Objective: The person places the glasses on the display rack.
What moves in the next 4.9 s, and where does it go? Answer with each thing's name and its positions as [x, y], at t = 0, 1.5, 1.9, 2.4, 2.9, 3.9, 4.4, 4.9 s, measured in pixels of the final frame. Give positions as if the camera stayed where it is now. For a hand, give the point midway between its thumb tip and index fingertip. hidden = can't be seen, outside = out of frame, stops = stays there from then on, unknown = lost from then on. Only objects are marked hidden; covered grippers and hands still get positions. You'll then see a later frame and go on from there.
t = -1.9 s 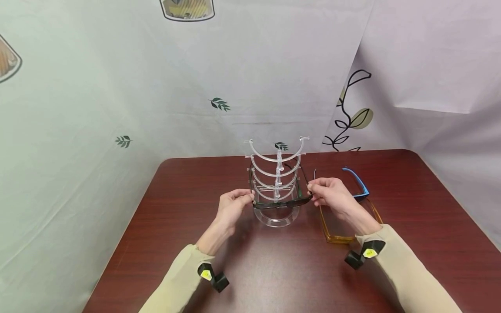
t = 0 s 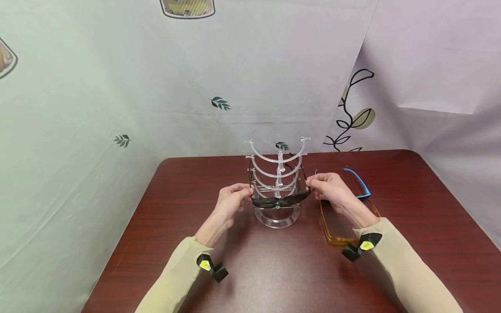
left hand: [249, 192] [247, 184] [248, 185] [248, 185] [248, 185] [247, 185] [247, 185] [236, 195]

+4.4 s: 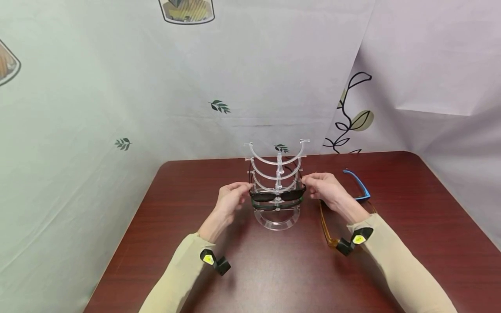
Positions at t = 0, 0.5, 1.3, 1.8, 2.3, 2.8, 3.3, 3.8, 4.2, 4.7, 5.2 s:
amber-framed glasses: [351, 242] [351, 242] [351, 242] [351, 242] [351, 242] [361, 242] [361, 242] [361, 243] [362, 245] [362, 247] [363, 250]
left hand: [247, 188] [236, 197] [287, 230] [306, 230] [321, 230] [326, 231] [328, 231] [327, 232] [327, 233] stops
right hand: [300, 182] [309, 181] [364, 193] [386, 207] [384, 219] [382, 222] [382, 224] [383, 224] [383, 225] [382, 228] [382, 230]

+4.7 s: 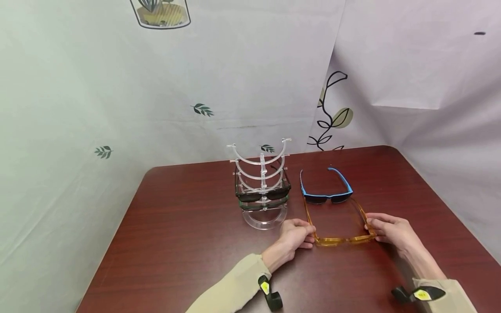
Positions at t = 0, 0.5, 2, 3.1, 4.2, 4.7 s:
amber-framed glasses: [345, 240] [345, 243] [347, 253] [346, 257] [345, 259] [342, 258]
left hand: [313, 231] [313, 233] [312, 241] [307, 243] [302, 244] [298, 243]
right hand: [365, 220] [365, 222] [370, 231] [369, 232] [370, 230] [369, 227]

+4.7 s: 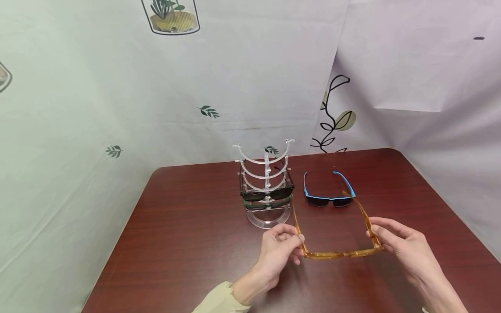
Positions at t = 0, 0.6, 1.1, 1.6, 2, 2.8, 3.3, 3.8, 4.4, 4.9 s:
amber-framed glasses: [344, 255] [337, 252] [326, 251] [312, 244] [301, 236] [287, 218] [282, 208] [276, 198] [272, 189] [269, 185]
left hand: [301, 240] [291, 239] [281, 237] [267, 232] [258, 225] [246, 209] [241, 200] [237, 191] [235, 182] [234, 177]
right hand: [370, 226] [362, 221] [351, 217] [337, 212] [327, 204] [314, 188] [308, 180] [302, 171] [298, 166] [294, 163]

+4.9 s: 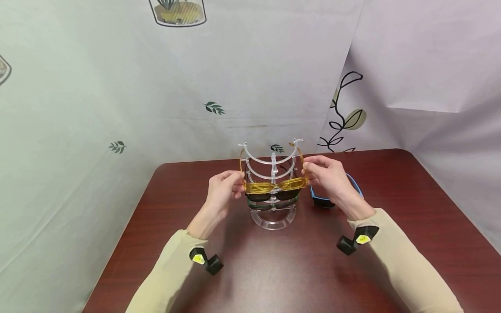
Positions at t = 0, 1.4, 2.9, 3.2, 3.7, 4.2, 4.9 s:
left hand: [240, 176] [239, 172] [240, 173] [234, 173] [226, 194] [278, 228] [301, 219]
right hand: [302, 163] [299, 162] [299, 162] [301, 162] [312, 164] [334, 174] [360, 190]

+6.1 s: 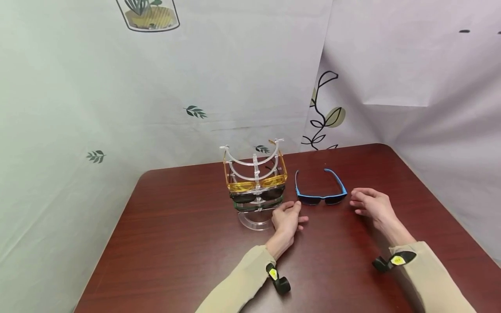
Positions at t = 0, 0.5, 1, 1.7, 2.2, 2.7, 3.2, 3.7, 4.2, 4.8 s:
blue-framed sunglasses: [323, 199] [322, 199] [324, 199] [328, 204] [331, 207] [336, 206] [344, 205] [347, 203] [348, 198] [345, 190]
left hand: [296, 204] [297, 199] [298, 197] [301, 200] [303, 202] [307, 202] [314, 198] [317, 194] [316, 188] [312, 179]
right hand: [351, 192] [349, 191] [346, 190] [347, 192] [349, 194] [358, 194] [368, 193] [374, 189] [376, 184] [375, 176]

